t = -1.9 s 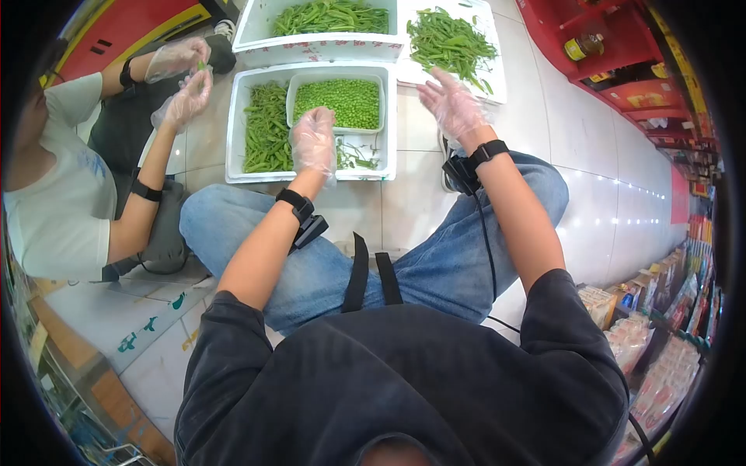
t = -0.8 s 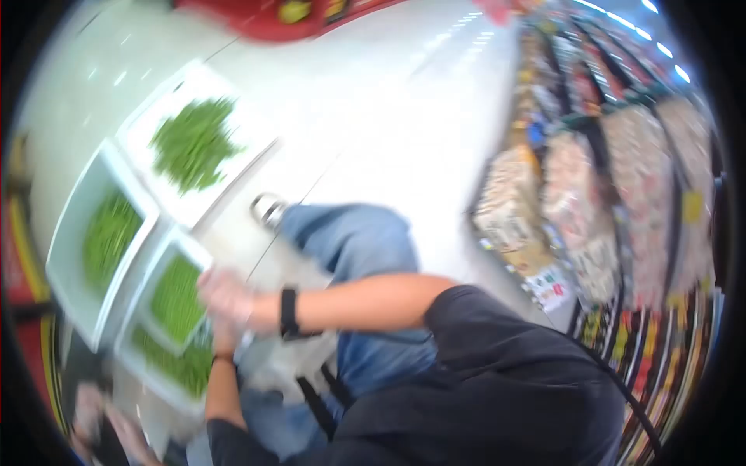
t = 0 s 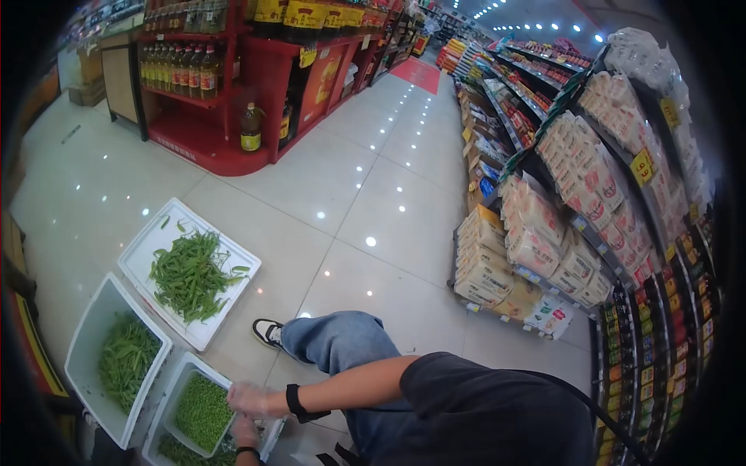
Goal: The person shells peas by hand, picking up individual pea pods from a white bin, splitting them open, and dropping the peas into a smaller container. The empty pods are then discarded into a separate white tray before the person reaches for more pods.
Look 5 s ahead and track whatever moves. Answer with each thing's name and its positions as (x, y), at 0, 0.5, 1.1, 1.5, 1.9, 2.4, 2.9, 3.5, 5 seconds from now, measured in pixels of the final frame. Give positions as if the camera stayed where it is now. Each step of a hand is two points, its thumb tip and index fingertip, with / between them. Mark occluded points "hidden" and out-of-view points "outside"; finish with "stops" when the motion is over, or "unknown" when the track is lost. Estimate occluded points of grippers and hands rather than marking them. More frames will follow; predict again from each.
green pea pod: hidden hidden (230, 427) (208, 421) (206, 419) (203, 419) (210, 420) stops
left hand: (250, 419)/(248, 414) (231, 431)/(235, 436) (233, 435)/(232, 436) (204, 424)/(207, 422) (202, 423)/(205, 419) (202, 424)/(202, 418) (210, 424)/(212, 423) (213, 425)/(218, 424) (219, 421)/(217, 422)
right hand: (231, 403)/(234, 404) (235, 418)/(231, 413) (234, 431)/(236, 424) (211, 422)/(219, 427) (210, 420)/(215, 421) (210, 421)/(207, 417) (211, 421)/(213, 416) (212, 422)/(220, 416) (211, 417)/(220, 418)

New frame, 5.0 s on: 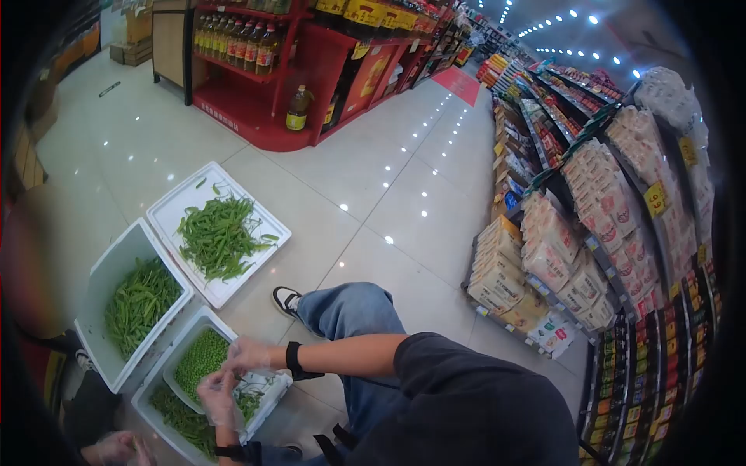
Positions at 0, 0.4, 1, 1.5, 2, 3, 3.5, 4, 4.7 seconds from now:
left hand: (229, 373)/(227, 375) (231, 376)/(232, 376) (236, 371)/(237, 372) (235, 373)/(235, 373) (240, 372)/(239, 370) (237, 365)/(238, 365) (228, 365)/(229, 364) (221, 366)/(222, 361) (213, 364)/(215, 360)
right hand: (223, 367)/(232, 371) (232, 373)/(240, 376) (236, 370)/(238, 366) (238, 372)/(236, 367) (238, 371)/(241, 363) (241, 375)/(243, 360) (238, 368)/(230, 358) (231, 368)/(231, 365) (222, 364)/(218, 361)

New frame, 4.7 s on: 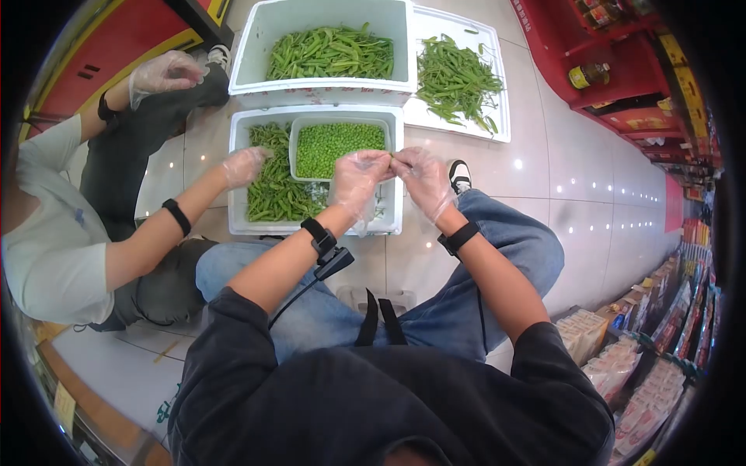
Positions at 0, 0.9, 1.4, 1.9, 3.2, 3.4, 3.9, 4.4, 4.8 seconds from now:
green pea pod: (390, 158) (377, 152) (354, 157) (357, 156) (362, 167) (362, 165) (376, 152) (443, 123) hidden
left hand: (388, 158)/(390, 157) (369, 148)/(371, 149) (351, 150)/(351, 148) (349, 151)/(348, 150) (363, 165)/(355, 161) (361, 164)/(354, 160) (349, 157)/(344, 153) (368, 159)/(367, 156) (375, 141)/(362, 126)
right hand: (396, 167)/(394, 161) (385, 147)/(383, 142) (386, 129)/(385, 122) (365, 153)/(367, 149) (374, 178)/(373, 177) (374, 170)/(374, 170) (382, 146)/(383, 145) (429, 148)/(421, 149) (428, 153)/(431, 146)

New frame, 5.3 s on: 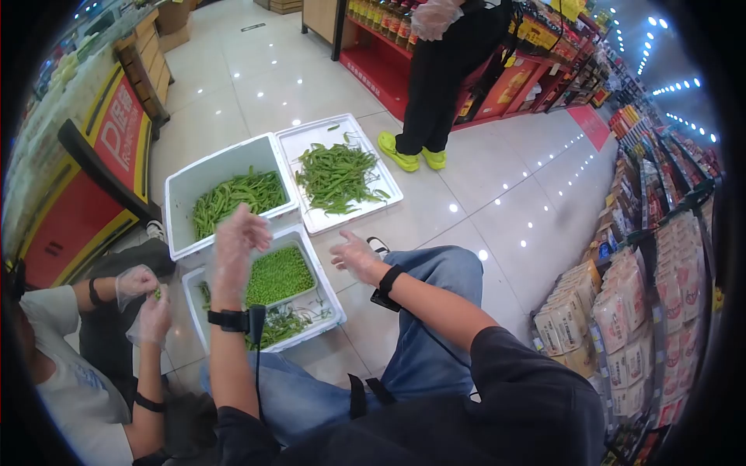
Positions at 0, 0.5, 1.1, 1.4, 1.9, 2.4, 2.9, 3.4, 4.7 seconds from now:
green pea pod: hidden hidden hidden hidden hidden hidden hidden (295, 312) (295, 282)
left hand: (236, 212)/(255, 209) (233, 248)/(229, 230) (182, 249)/(180, 246) (182, 248)/(180, 246) (183, 251)/(181, 248) (196, 250)/(193, 248) (199, 248)/(197, 245) (227, 266)/(223, 262) (293, 290)/(292, 287)
right hand: (330, 250)/(338, 234) (300, 293)/(307, 271) (299, 315)/(300, 313) (294, 316)/(291, 315) (297, 319)/(297, 319) (292, 319)/(292, 319) (289, 320)/(290, 322) (292, 325)/(296, 315) (295, 293)/(305, 285)

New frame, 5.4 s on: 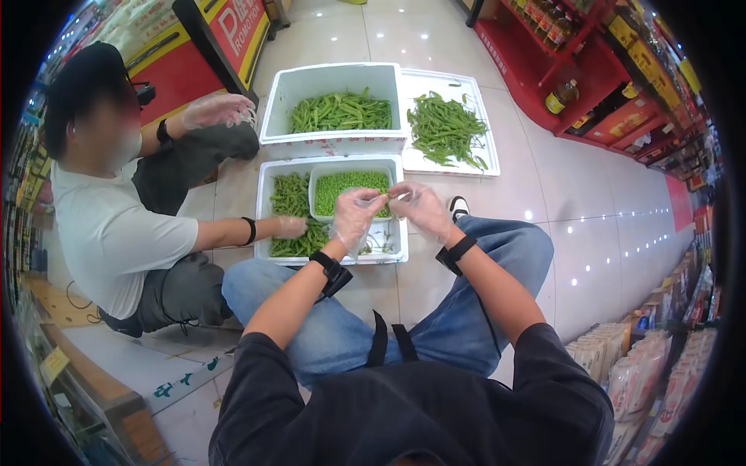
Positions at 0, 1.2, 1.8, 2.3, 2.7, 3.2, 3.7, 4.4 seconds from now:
green pea pod: (388, 198) (390, 221) (394, 211) (396, 218) (397, 220) (396, 220) (393, 220) (395, 226)
left hand: (386, 200)/(379, 196) (392, 212)/(392, 215) (395, 217)/(393, 216) (394, 223)/(397, 222) (396, 221)/(399, 220) (396, 220)/(398, 220) (392, 214)/(393, 214) (396, 221)/(394, 221)
right hand: (391, 205)/(395, 198) (394, 214)/(395, 213) (398, 214)/(400, 212) (398, 221)/(401, 214) (397, 222)/(400, 214) (395, 221)/(400, 215) (395, 219)/(396, 214) (396, 226)/(398, 223)

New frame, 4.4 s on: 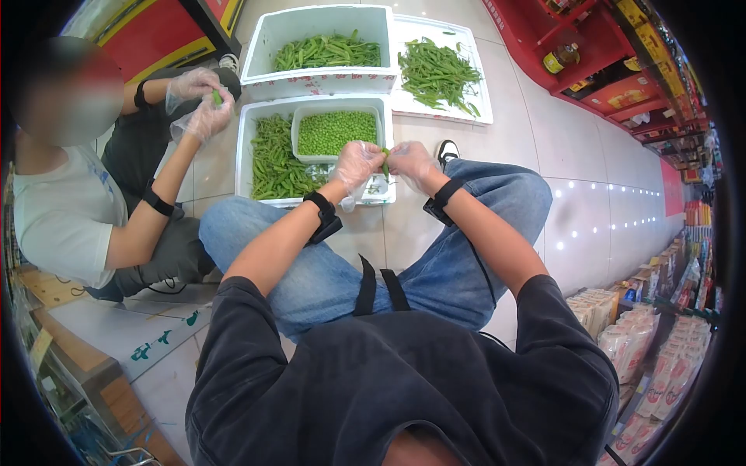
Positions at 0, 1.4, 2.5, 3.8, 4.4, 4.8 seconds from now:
green pea pod: (385, 162) (372, 120) (358, 119) (349, 120) (350, 114) (349, 112)
left hand: (386, 156)/(384, 157) (367, 111)/(372, 113) (355, 118)/(361, 120) (344, 116)/(349, 118) stops
right hand: (386, 162)/(388, 159) (380, 115)/(372, 110) (360, 121)/(358, 116) (364, 96)/(366, 96) (358, 115)/(354, 111) (356, 105)/(356, 102)

